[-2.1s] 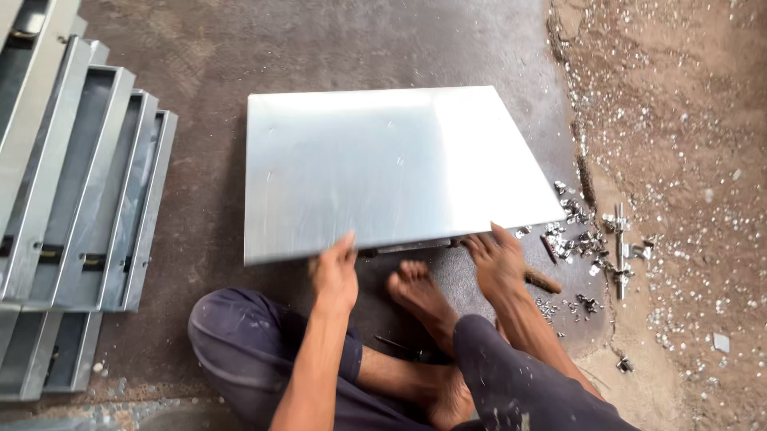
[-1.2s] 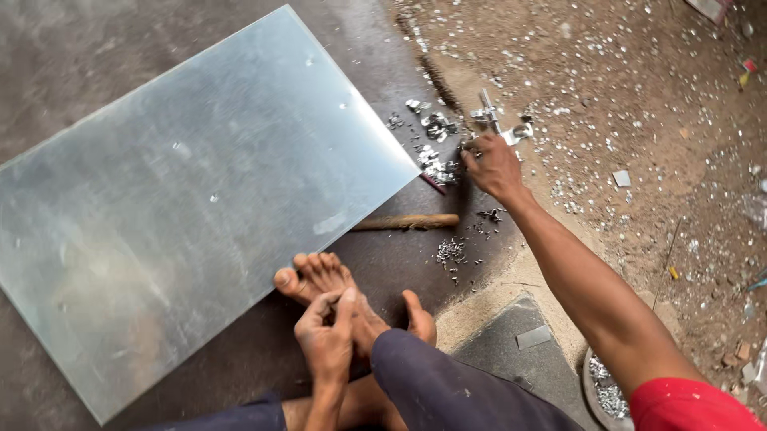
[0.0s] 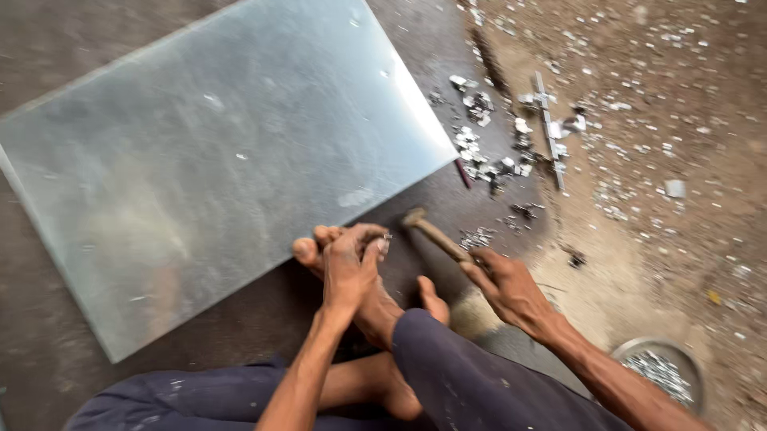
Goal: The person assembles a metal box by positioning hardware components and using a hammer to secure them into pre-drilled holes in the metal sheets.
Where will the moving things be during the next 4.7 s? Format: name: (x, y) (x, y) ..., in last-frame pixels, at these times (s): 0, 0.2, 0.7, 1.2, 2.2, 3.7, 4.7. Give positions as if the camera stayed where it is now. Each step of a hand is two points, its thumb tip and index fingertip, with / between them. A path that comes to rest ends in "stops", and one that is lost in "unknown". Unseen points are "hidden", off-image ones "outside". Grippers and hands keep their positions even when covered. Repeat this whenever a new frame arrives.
wooden-handled hammer: (453, 248) (492, 249) (473, 245) (468, 262) (432, 307) stops
steel sliding bolt with hasp: (550, 132) (550, 132) (550, 132) (550, 132) (550, 132) (368, 176) (358, 180)
small steel bolt guide bracket: hidden hidden hidden hidden (452, 270) (452, 270) (296, 229)
small steel bolt guide bracket: hidden hidden hidden hidden (433, 242) (215, 209) (215, 209)
left hand: (380, 242)/(384, 231) (427, 213)/(429, 203) (423, 211)/(414, 204) (421, 212)/(418, 201) (439, 220)/(449, 228) (242, 250)/(218, 225) (276, 236)/(264, 204)
right hand: (468, 271)/(473, 260) (503, 291)/(501, 270) (481, 278)/(479, 262) (475, 297)/(472, 286) (486, 229)/(489, 219) (384, 202)/(380, 205) (372, 211)/(364, 208)

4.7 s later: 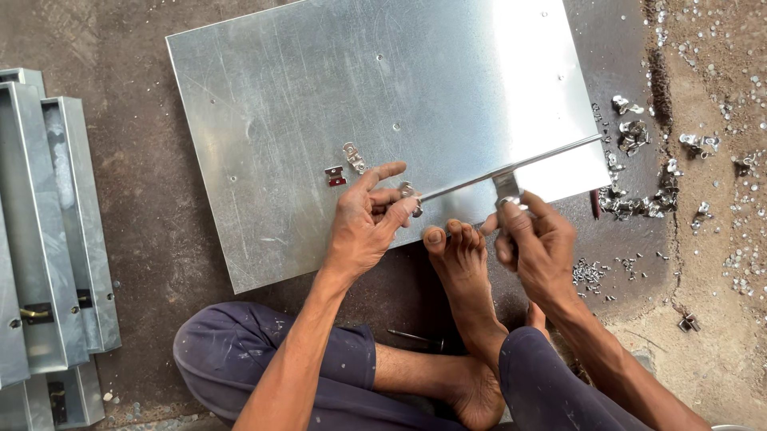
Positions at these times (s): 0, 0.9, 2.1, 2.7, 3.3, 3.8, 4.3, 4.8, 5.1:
steel sliding bolt with hasp: (505, 171) (433, 266) (444, 200) (422, 192) (409, 204) (406, 205) (411, 203) stops
small steel bolt guide bracket: (410, 199) (428, 280) (422, 216) (413, 209) (412, 223) stops
small steel bolt guide bracket: (354, 157) (409, 166) (451, 181) (427, 176) (401, 187) (398, 147) (399, 141) stops
small steel latch staple plate: (336, 176) (336, 176) (341, 163) hidden hidden hidden (446, 203) stops
dark red marking pen: (594, 204) (594, 204) (594, 204) (594, 204) (594, 204) (594, 204) (610, 219) (651, 201) (496, 209)
left hand: (416, 204)/(405, 168) (412, 170)/(415, 160) (332, 157)/(330, 150) (378, 255)/(375, 237) (398, 224)/(392, 205) (395, 144)/(375, 128) (413, 211)/(388, 121) (413, 221)/(395, 123) (415, 219)/(401, 124)
right hand: (511, 207)/(496, 201) (463, 255)/(465, 275) (484, 222)/(459, 214) (455, 210)/(441, 196) (440, 219)/(426, 193) (438, 221)/(423, 192) (597, 204)/(619, 196) (629, 199)/(632, 188) (488, 213)/(484, 202)

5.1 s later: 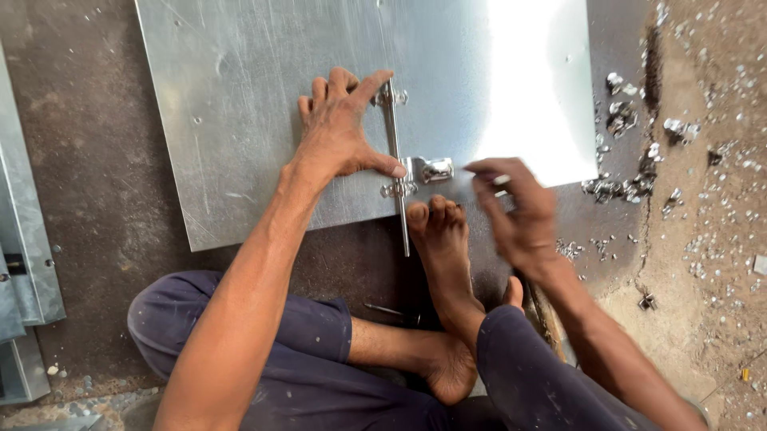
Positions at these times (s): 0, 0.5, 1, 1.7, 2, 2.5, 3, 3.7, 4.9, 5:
dark red marking pen: (488, 176) (460, 182) (448, 193) (423, 195) (423, 195) (400, 199) (418, 94) (406, 91) (469, 170) (469, 171)
right hand: (479, 181)/(476, 169) (455, 192)/(456, 179) (446, 199)/(444, 182) (421, 207)/(418, 186) (423, 206)/(420, 185) (402, 211)/(394, 193) (419, 97)/(418, 90) (405, 98)/(403, 87) (474, 168)/(460, 171) (471, 159)/(457, 171)

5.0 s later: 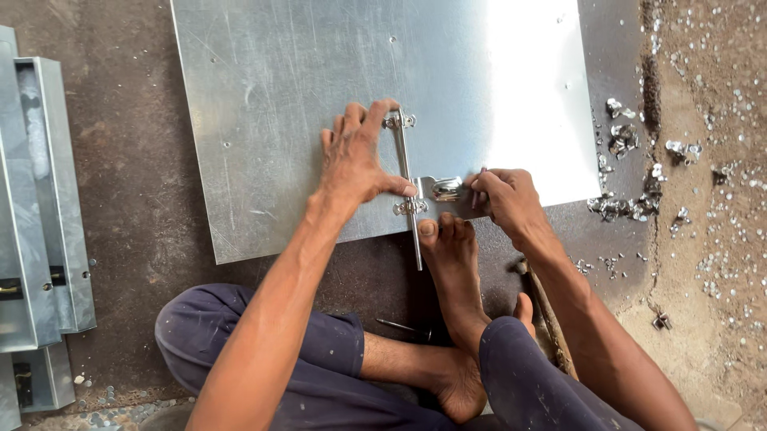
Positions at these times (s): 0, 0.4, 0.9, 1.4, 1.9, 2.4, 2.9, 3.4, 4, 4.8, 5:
galvanized metal sheet panel: (389, 98) (389, 98) (389, 98) (389, 98) (389, 98) (389, 98) (389, 98) (383, 102) (384, 114) (389, 120) (389, 120)
wooden-handled hammer: (546, 311) (546, 311) (546, 311) (546, 311) (546, 311) (546, 311) (546, 311) (546, 311) (546, 311) (536, 329) (534, 300)
steel sliding bolt with hasp: (410, 188) (388, 189) (401, 190) (401, 190) (401, 190) (384, 196) (373, 253) (362, 274) stops
small steel latch staple plate: (446, 189) (446, 189) (450, 187) (448, 187) (438, 188) (438, 188) (472, 213) (500, 231) stops
dark red marking pen: (478, 188) (467, 174) (470, 198) (471, 196) (510, 206) (486, 248) stops
round-headed steel punch: (403, 327) (403, 327) (403, 327) (403, 327) (403, 327) (403, 327) (403, 327) (403, 327) (403, 327) (355, 218) (392, 208)
left hand: (414, 197)/(400, 105) (380, 185)/(373, 169) (444, 204)/(441, 184) (443, 204)/(441, 183) (444, 210)/(433, 159) (372, 225)/(381, 180) (385, 264)/(376, 237) (285, 199)/(305, 210) (320, 238)/(338, 239) (375, 216)/(373, 208) (399, 208)/(395, 185)
right hand: (479, 177)/(466, 188) (464, 179)/(460, 171) (469, 202)/(468, 188) (466, 200)/(466, 187) (495, 213)/(498, 209) (416, 240)/(413, 226) (471, 227)/(477, 212) (580, 156)/(573, 189) (531, 201)/(524, 209) (542, 345)/(547, 307) (561, 364)/(565, 322)

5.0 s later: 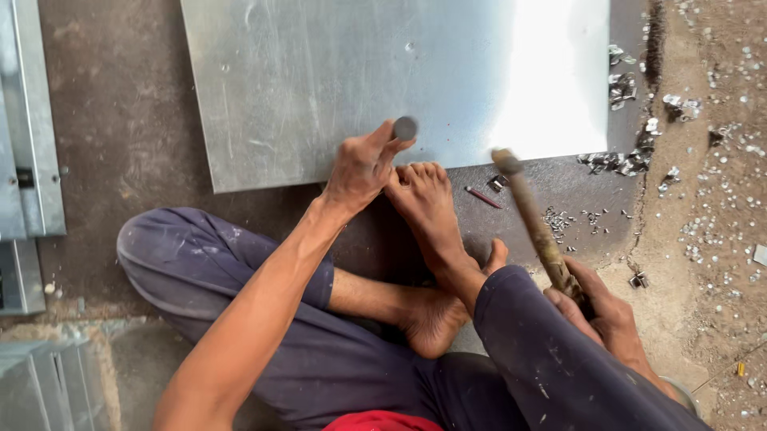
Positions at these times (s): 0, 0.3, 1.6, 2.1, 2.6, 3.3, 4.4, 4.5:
galvanized metal sheet panel: (401, 43) (401, 43) (401, 43) (401, 43) (401, 43) (401, 43) (394, 66) (399, 76)
wooden-handled hammer: (539, 230) (543, 209) (590, 186) (526, 166) (568, 138) (624, 160) (610, 95) (544, 129)
round-headed steel punch: (401, 133) (400, 141) (427, 123) (455, 76) (466, 97) (469, 113) (160, 104) (176, 102)
left hand: (404, 141)/(403, 114) (402, 149)/(399, 129) (429, 135)/(428, 124) (456, 93)/(461, 91) (457, 111)/(459, 98) (464, 129)/(462, 117) (178, 113)/(180, 120) (197, 118)/(199, 113)
right hand: (551, 302)/(558, 264) (556, 272)/(554, 240) (574, 240)/(564, 230) (533, 224)/(528, 229) (569, 216)/(566, 228) (595, 245)/(587, 250) (559, 166)/(585, 170) (558, 185)/(557, 187)

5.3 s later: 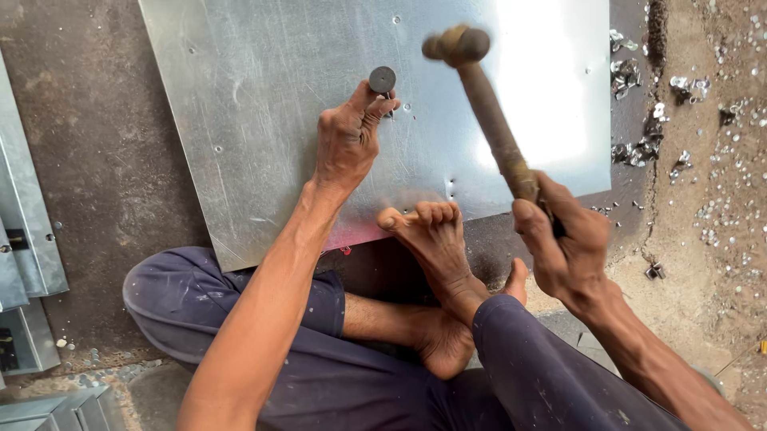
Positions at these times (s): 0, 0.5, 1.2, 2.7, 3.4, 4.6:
wooden-handled hammer: (497, 134) (537, 143) (524, 139) (531, 252) (550, 254) (550, 254)
round-headed steel punch: (383, 86) (386, 90) (415, 82) hidden (411, 279) hidden
left hand: (390, 99)/(389, 90) (396, 103)/(392, 92) (416, 93)/(418, 84) (379, 267)/(363, 244) (377, 284)/(371, 227) (236, 240)/(228, 212)
right hand: (525, 208)/(516, 186) (542, 224)/(532, 219) (544, 212)/(541, 179) (538, 247)/(553, 225) (603, 196)/(605, 182) (628, 195)/(632, 192)

